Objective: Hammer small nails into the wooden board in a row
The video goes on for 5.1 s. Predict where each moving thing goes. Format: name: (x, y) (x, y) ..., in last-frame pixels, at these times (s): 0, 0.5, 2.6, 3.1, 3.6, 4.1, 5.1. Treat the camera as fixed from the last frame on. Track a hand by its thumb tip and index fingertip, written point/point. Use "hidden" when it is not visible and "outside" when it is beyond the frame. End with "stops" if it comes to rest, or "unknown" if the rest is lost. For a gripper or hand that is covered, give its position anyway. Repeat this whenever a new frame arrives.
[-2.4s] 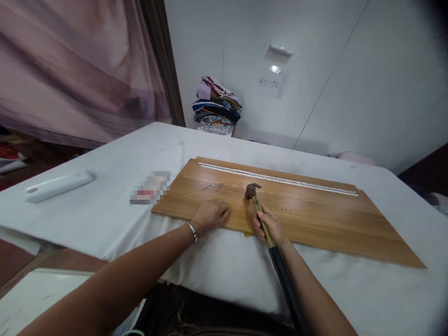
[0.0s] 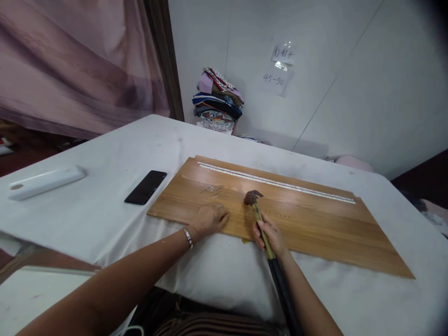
claw hammer with yellow and black handle: (273, 262) (277, 263) (198, 235) (207, 241) stops
left hand: (227, 214)/(222, 220) (227, 215)/(223, 221) (236, 196)/(233, 203) (244, 199)/(239, 207) (248, 200)/(239, 211) (249, 199)/(241, 208) (249, 202)/(238, 215)
right hand: (257, 220)/(252, 213) (260, 218)/(256, 217) (324, 221)/(327, 214) (321, 222)/(324, 219) stops

